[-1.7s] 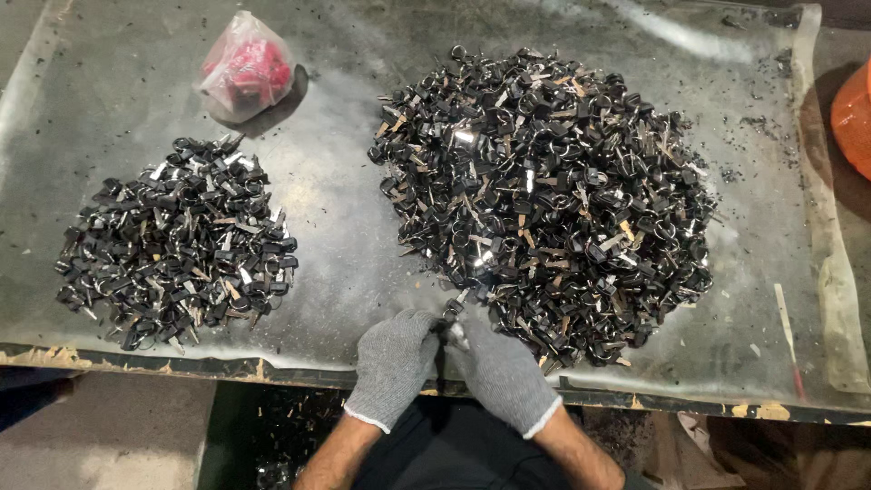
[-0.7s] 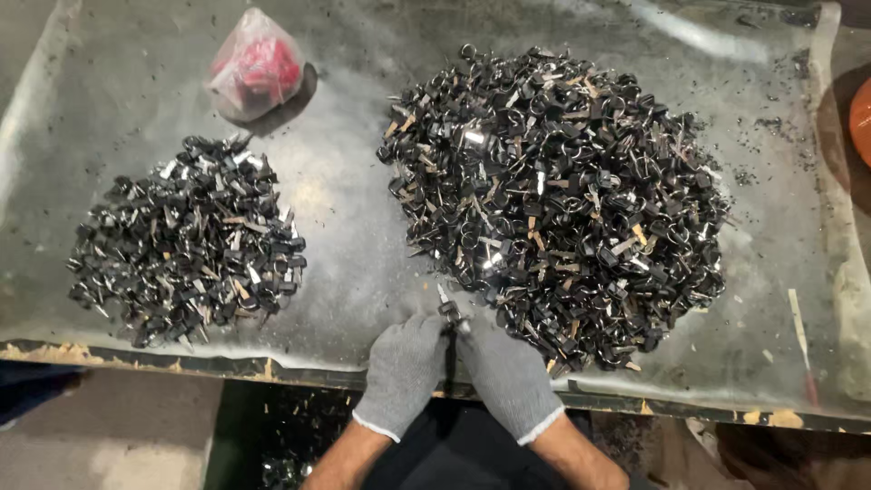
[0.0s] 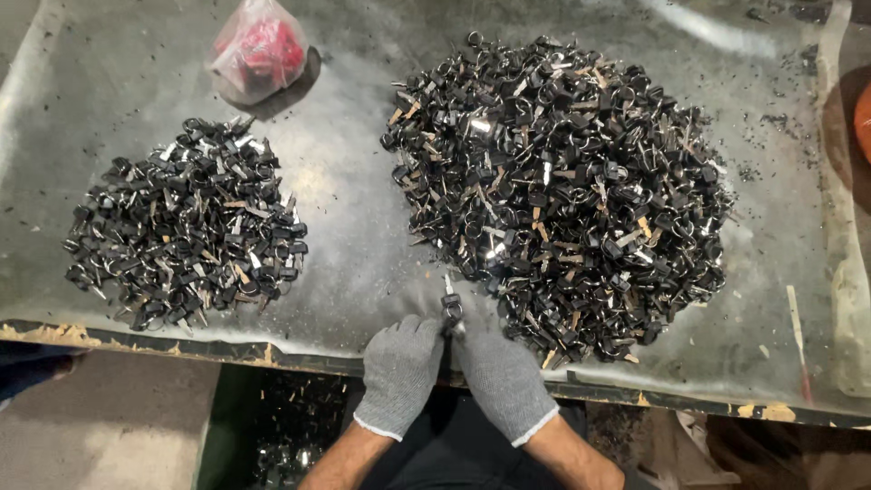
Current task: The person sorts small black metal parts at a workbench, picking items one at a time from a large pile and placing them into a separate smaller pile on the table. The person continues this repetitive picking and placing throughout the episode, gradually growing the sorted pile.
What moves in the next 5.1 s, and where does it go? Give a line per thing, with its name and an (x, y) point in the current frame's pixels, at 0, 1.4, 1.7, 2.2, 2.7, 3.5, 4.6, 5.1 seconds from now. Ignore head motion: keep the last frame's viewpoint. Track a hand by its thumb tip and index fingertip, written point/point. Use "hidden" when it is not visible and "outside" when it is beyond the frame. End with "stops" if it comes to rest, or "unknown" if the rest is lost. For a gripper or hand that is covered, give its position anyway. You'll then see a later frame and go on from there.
black-headed keys on ring: (452, 304) (301, 254) stops
black-headed keys on ring: hidden (450, 304) (447, 305) (447, 300) (454, 315) (459, 310) (455, 287) (442, 306)
left hand: (437, 337)/(434, 328) (450, 320)/(438, 310) (448, 319)/(441, 293) (438, 330)/(438, 320) (437, 335)/(439, 329) (438, 336)/(435, 329) (458, 316)/(452, 296) (436, 334)/(435, 321)
right hand: (466, 346)/(481, 302) (467, 357)/(487, 297) (466, 353)/(490, 307) (454, 343)/(466, 305) (469, 340)/(478, 306) (463, 348)/(480, 301) (470, 349)/(491, 294) (450, 342)/(454, 292)

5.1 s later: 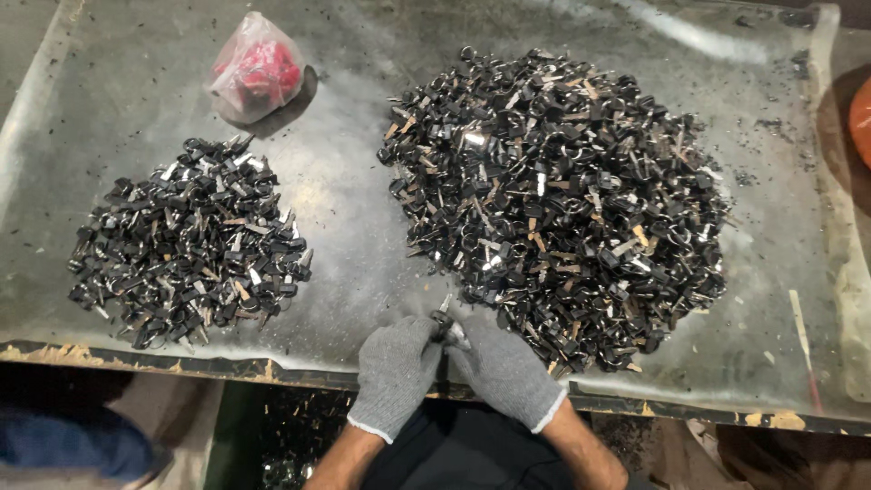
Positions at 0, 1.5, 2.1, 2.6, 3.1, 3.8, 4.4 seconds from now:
black-headed keys on ring: (442, 317) (452, 311) (444, 314) (451, 315) (452, 339) (454, 322) (450, 326)
small metal hand tool: (457, 332) (462, 332) (459, 329) (453, 345) (464, 348) (460, 338) (470, 347)
right hand: (452, 353)/(454, 303) (463, 351)/(473, 306) (452, 343)/(464, 315) (460, 359)/(466, 342) (468, 360)/(479, 326) (461, 358)/(470, 331) (469, 367)/(465, 328)

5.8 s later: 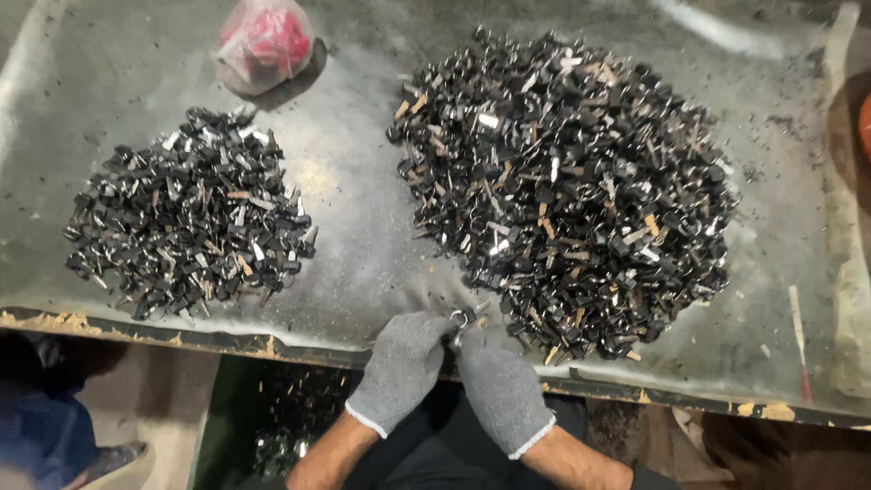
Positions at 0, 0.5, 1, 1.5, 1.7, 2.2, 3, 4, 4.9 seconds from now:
black-headed keys on ring: (464, 317) (466, 317) (301, 263) stops
black-headed keys on ring: hidden hidden (463, 271) (471, 303) (472, 308) (460, 312) (462, 305) (451, 309) (454, 297)
small metal hand tool: (459, 339) (466, 333) (472, 322) (473, 330) (477, 332) (464, 340) (459, 325) (462, 324) (457, 317)
left hand: (433, 344)/(450, 320) (439, 349)/(447, 326) (452, 283)/(463, 261) (450, 315)/(458, 274) (448, 315)/(459, 281) (433, 333)/(431, 303) (435, 333)/(440, 318) (430, 332)/(439, 313) (435, 326)/(440, 311)
right hand: (474, 352)/(482, 339) (471, 349)/(487, 337) (470, 343)/(490, 294) (470, 348)/(493, 290) (470, 351)/(493, 291) (460, 357)/(474, 329) (482, 332)/(489, 317) (464, 341)/(469, 291) (456, 331)/(469, 312)

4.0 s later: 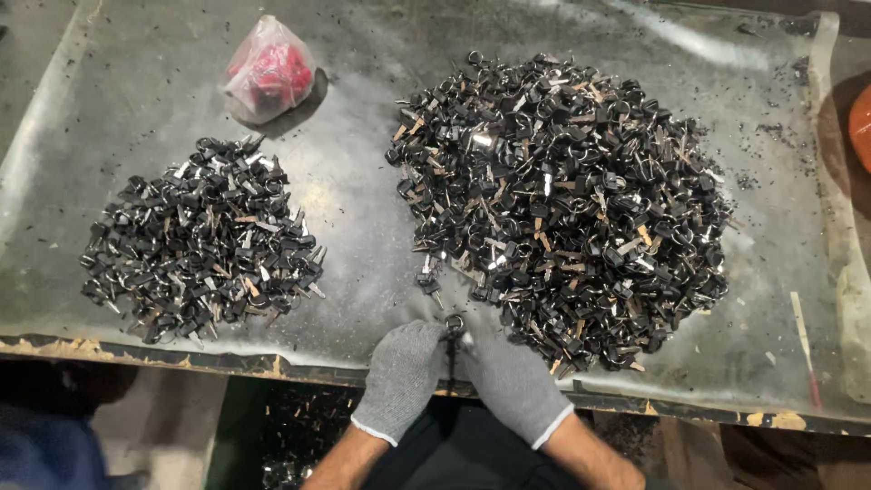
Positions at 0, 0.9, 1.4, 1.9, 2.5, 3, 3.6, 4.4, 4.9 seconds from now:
left hand: (434, 348)/(442, 329) (439, 342)/(444, 327) (431, 344)/(441, 314) (439, 348)/(435, 342) (442, 349)/(439, 348) (445, 344)/(443, 342) (450, 333)/(461, 311) (439, 351)/(446, 332) (439, 353)/(445, 321)
right hand: (469, 356)/(471, 306) (460, 346)/(473, 327) (450, 359)/(456, 338) (486, 366)/(486, 335) (454, 356)/(469, 323) (477, 350)/(485, 305) (477, 370)/(483, 347) (475, 357)/(482, 323) (474, 366)/(480, 341)

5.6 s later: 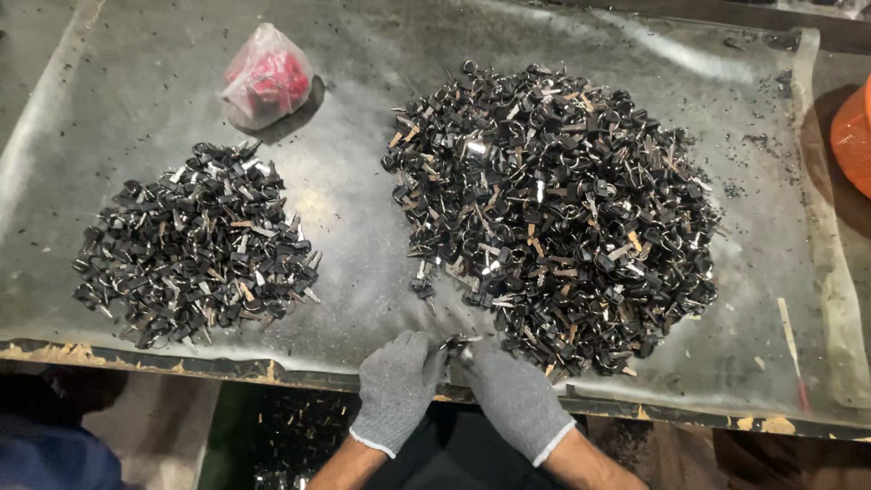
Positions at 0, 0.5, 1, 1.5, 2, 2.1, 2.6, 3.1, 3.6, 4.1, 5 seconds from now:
black-headed keys on ring: (456, 344) (452, 336) (326, 248) stops
black-headed keys on ring: (422, 287) (422, 287) (422, 287) (447, 323) (445, 332) (449, 334) (448, 330) (452, 323) (452, 326) (455, 321) (450, 331)
small metal hand tool: (465, 354) (462, 348) (457, 343) (476, 336) (466, 347) (461, 353) (457, 353) (456, 337) (456, 340) (448, 343) (457, 349)
left hand: (439, 353)/(432, 348) (441, 357)/(435, 358) (424, 301)/(405, 288) (440, 346)/(434, 305) (436, 348)/(427, 332) (435, 349)/(433, 335) (434, 350)/(436, 331) (438, 348)/(440, 334) (435, 350)/(439, 332) (430, 352)/(441, 326) (443, 360)/(429, 361)
right hand: (469, 369)/(470, 352) (467, 356)/(484, 308) (459, 367)/(472, 315) (480, 356)/(489, 344) (464, 363)/(480, 335) (452, 361)/(468, 308) (456, 365)/(461, 300) (462, 352)/(472, 338) (471, 351)/(480, 328) (462, 354)/(470, 343) (452, 370)/(463, 358)

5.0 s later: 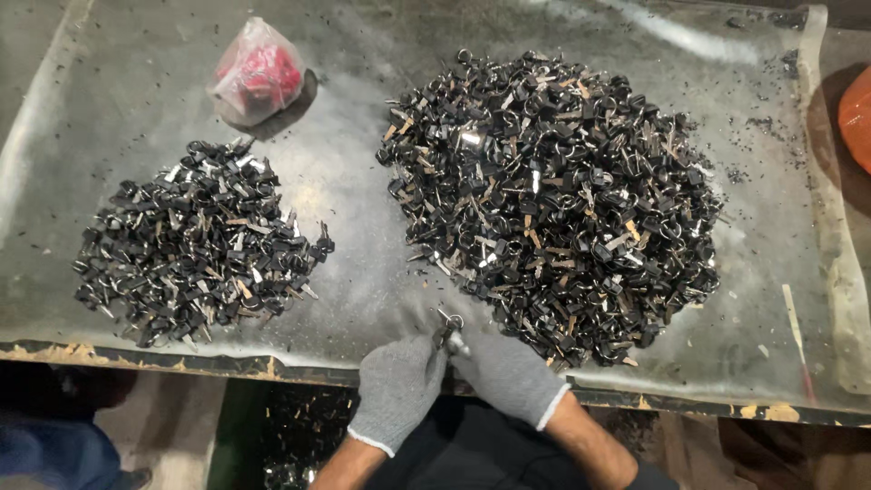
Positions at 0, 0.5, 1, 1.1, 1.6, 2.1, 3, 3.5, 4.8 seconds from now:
small metal hand tool: (457, 342) (474, 334) (465, 338) (461, 356) (462, 333) (451, 329) (464, 331) stops
left hand: (443, 353)/(430, 355) (454, 330)/(445, 300) (440, 341)/(440, 328) (441, 343)/(439, 333) (437, 341)/(438, 328) (434, 337)/(440, 323) (437, 339)/(437, 322) (436, 339)/(440, 329) (437, 343)/(434, 323)
right hand: (453, 363)/(464, 350) (480, 368)/(479, 357) (459, 360)/(475, 338) (459, 374)/(472, 319) (459, 355)/(467, 294) (463, 338)/(473, 310) (461, 345)/(471, 322) (460, 344)/(472, 321) (463, 340)/(466, 316)

